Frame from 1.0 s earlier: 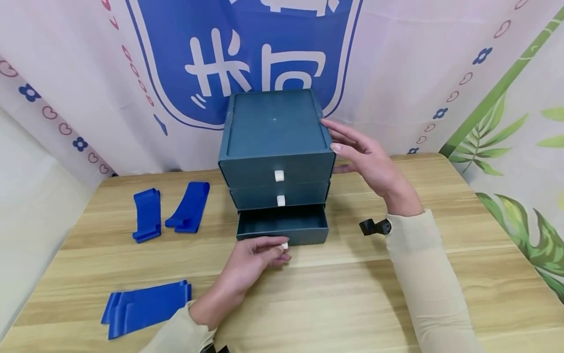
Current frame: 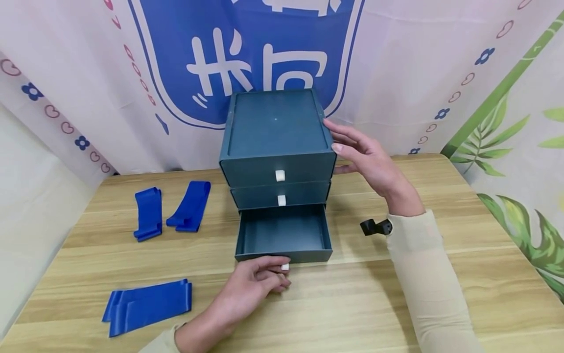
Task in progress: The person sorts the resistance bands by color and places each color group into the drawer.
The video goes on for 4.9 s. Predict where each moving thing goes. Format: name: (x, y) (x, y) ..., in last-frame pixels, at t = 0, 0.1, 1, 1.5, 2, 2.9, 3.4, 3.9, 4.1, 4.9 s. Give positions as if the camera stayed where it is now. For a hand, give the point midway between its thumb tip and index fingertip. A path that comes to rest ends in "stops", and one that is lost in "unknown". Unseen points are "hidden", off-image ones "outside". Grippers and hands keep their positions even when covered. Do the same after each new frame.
blue resistance band: (191, 207) (191, 207) (191, 207) (191, 207) (194, 207) (196, 207) (196, 202) (224, 203) (238, 209) (317, 225)
left hand: (278, 269) (277, 269) (197, 232) (167, 213) (171, 219) (184, 229) (180, 205) (198, 188) (221, 193) (302, 215)

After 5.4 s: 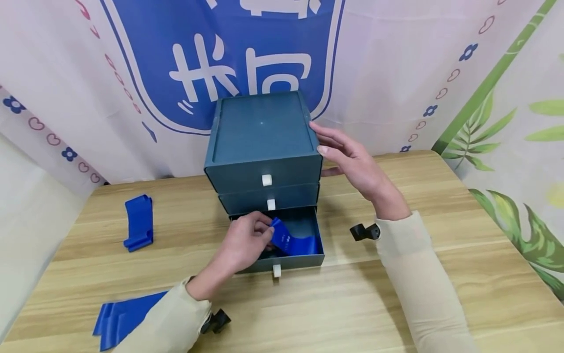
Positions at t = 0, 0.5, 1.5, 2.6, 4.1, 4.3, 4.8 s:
blue resistance band: (291, 242) (282, 244) stops
blue resistance band: (139, 223) (139, 223) (139, 223) (137, 222) (141, 221) (156, 219) (182, 222)
left hand: (266, 228) (252, 226) (172, 218) (140, 240) (119, 210) (126, 205) (156, 202)

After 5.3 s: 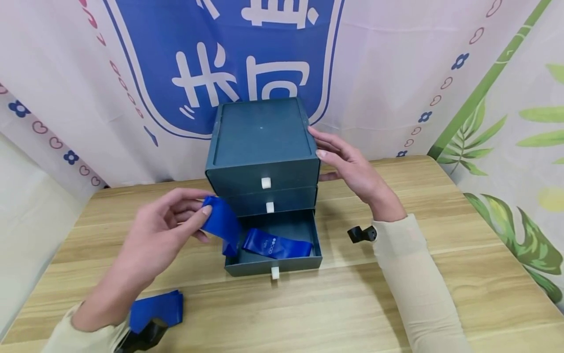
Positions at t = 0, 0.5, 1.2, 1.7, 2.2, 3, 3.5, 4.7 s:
blue resistance band: (224, 224) (271, 231) (301, 232) (284, 241) (280, 242) stops
blue resistance band: (152, 313) (152, 313) (152, 313) (152, 313) (152, 313) (152, 313) (152, 313) (141, 317)
left hand: (204, 202) (259, 211) (283, 217) (264, 226) (252, 224) (244, 225) (202, 233) (101, 303)

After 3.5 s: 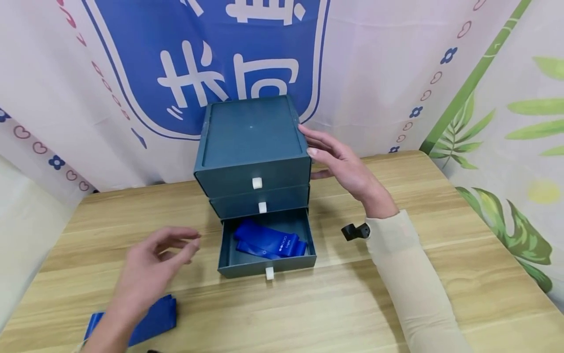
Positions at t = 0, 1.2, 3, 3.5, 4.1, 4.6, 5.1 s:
blue resistance band: (145, 321) (132, 324) (130, 319) (131, 314) (138, 292) (159, 254) (196, 229)
left hand: (193, 236) (92, 310) (97, 320) (99, 310) (111, 275) (142, 242) (183, 210)

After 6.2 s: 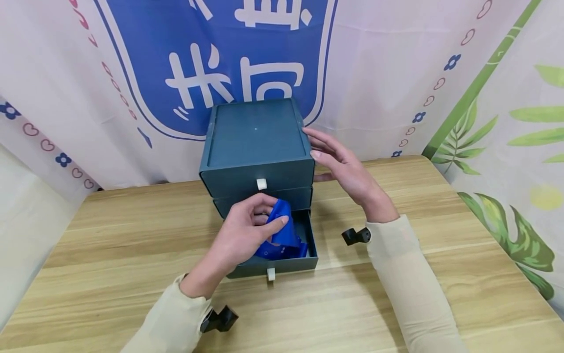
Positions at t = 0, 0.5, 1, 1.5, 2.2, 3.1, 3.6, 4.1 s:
teal plastic drawer with white knob: (270, 248) (270, 248) (270, 248) (270, 248) (270, 248) (268, 247) (268, 234) hidden
blue resistance band: (282, 229) (295, 223) (282, 239) (277, 242) (270, 237) (270, 237) (270, 237) hidden
left hand: (277, 212) (283, 210) (263, 230) (251, 231) (235, 228) (263, 281) (264, 257) unknown

